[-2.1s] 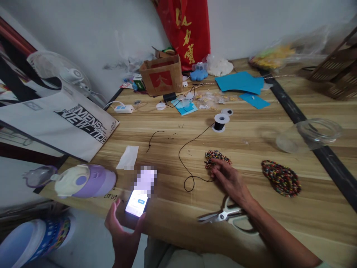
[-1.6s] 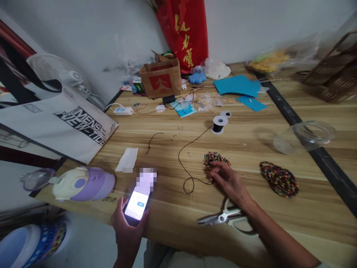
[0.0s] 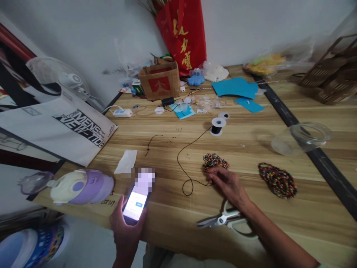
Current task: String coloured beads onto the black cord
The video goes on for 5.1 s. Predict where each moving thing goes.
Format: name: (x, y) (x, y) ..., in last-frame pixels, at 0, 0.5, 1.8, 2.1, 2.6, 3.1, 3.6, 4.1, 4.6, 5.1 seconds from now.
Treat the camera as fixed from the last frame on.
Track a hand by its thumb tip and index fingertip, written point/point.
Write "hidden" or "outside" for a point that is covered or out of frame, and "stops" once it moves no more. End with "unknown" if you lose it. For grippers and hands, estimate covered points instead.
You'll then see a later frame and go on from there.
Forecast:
black smartphone: (138, 198) (136, 195) (135, 193) stops
black cord: (182, 167) (182, 167) (182, 167) (182, 168) (182, 167) (181, 167) (181, 166) (180, 165) (180, 165) (182, 153)
left hand: (143, 206)/(120, 195) (141, 202)/(118, 191) (138, 201)/(118, 190) (139, 201)/(119, 190) (152, 199)/(146, 186) (218, 179)/(219, 164) (221, 176)/(217, 178) (214, 175)/(209, 177) (214, 176)/(211, 177) (198, 160)/(198, 164)
right hand: (209, 175)/(208, 176) (210, 175)/(208, 176) (211, 174)/(208, 176) (210, 174)/(209, 176) (212, 175)/(210, 175) (220, 176)/(216, 175) (219, 174)/(217, 173) (220, 171)/(218, 173) (221, 171)/(219, 174) (211, 178)/(204, 175)

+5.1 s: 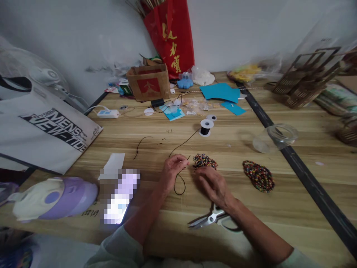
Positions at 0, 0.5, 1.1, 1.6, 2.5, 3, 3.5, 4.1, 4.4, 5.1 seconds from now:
black cord: (172, 155) (171, 154) (169, 164) (170, 163) (169, 157) (170, 161) (165, 160) (166, 165) stops
left hand: (188, 161)/(188, 165) (183, 158)/(183, 162) (198, 182)/(198, 183) (193, 175)/(193, 177) (163, 165)/(162, 169) (196, 172)/(193, 176) (182, 171)/(183, 175) (207, 172)/(200, 175) (206, 176)/(201, 179) (209, 174)/(205, 178)
right hand: (201, 178)/(195, 175) (187, 199)/(177, 191) (185, 200)/(182, 195) (201, 181)/(196, 183) (187, 212)/(174, 201) (206, 183)/(203, 190) (215, 165)/(210, 178) (204, 176)/(202, 173) (205, 175)/(203, 175) (206, 173)/(205, 173)

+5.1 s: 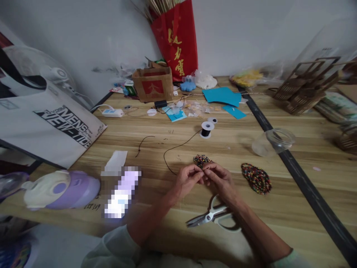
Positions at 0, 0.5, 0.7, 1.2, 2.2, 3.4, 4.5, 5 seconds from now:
left hand: (208, 173)/(203, 176) (203, 177)/(203, 180) (200, 179)/(202, 182) (200, 181)/(201, 184) (206, 176)/(203, 178) (207, 177)/(202, 180) (207, 181)/(203, 185) (204, 177)/(204, 183)
right hand: (205, 172)/(204, 172) (207, 170)/(205, 170) (210, 168)/(208, 169) (210, 167)/(206, 163) (204, 171)/(202, 172) (204, 172)/(202, 174) (209, 167)/(207, 168) (203, 173)/(201, 177)

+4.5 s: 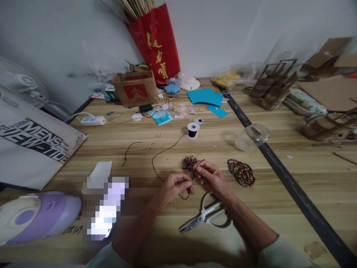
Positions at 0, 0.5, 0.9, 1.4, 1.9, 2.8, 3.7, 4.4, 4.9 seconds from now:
black smartphone: (108, 208) (108, 208) (108, 208) (108, 208) (108, 208) (112, 202) (111, 194) (110, 195) (108, 197)
left hand: (195, 183)/(193, 188) (192, 180)/(193, 185) (192, 179)/(191, 186) (196, 183)/(192, 188) (181, 189)/(179, 194) (120, 198)/(99, 193) (120, 189)/(97, 181) (132, 183)/(118, 170) (191, 185)/(192, 172)
right hand: (196, 168)/(195, 170) (191, 176)/(190, 180) (192, 174)/(191, 176) (194, 171)/(193, 174) (196, 168)/(197, 170) (195, 167)/(197, 170) (195, 167)/(196, 171) (195, 168)/(196, 172) (193, 180)/(191, 182)

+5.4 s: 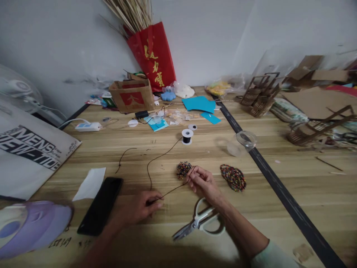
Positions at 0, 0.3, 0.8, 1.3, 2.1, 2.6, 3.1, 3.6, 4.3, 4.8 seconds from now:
black cord: (150, 177) (133, 182) (134, 181) (134, 181) (134, 180) (136, 180) (136, 178) (136, 179) (137, 176) (137, 176)
left hand: (163, 204)/(165, 204) (145, 203)/(145, 197) (184, 182)/(186, 176) (185, 183)/(180, 183) (180, 181)/(177, 182) (174, 173)/(172, 175) (179, 175)/(180, 177) (181, 178)/(185, 171) (178, 175)/(180, 179) (173, 170)/(171, 173)
right hand: (190, 174)/(189, 179) (182, 185)/(182, 186) (181, 186)/(178, 188) (181, 182)/(182, 184) (191, 171)/(191, 173) (197, 165)/(192, 161) (185, 172)/(184, 158) (182, 177)/(180, 162) (183, 176)/(181, 161) (188, 174)/(185, 177)

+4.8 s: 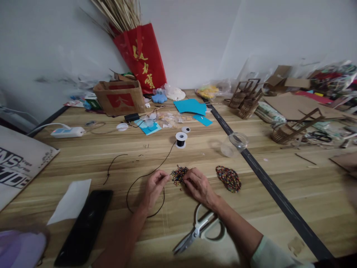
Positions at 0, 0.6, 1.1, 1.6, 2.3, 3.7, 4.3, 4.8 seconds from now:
left hand: (170, 176)/(168, 180) (171, 177)/(169, 181) (171, 177)/(169, 181) (171, 178)/(169, 181) (171, 179)/(170, 182) (176, 186)/(175, 190) stops
right hand: (186, 180)/(183, 183) (189, 177)/(186, 180) (188, 178)/(187, 182) (184, 186)/(185, 188) (184, 186)/(184, 189) (180, 186)/(181, 186) stops

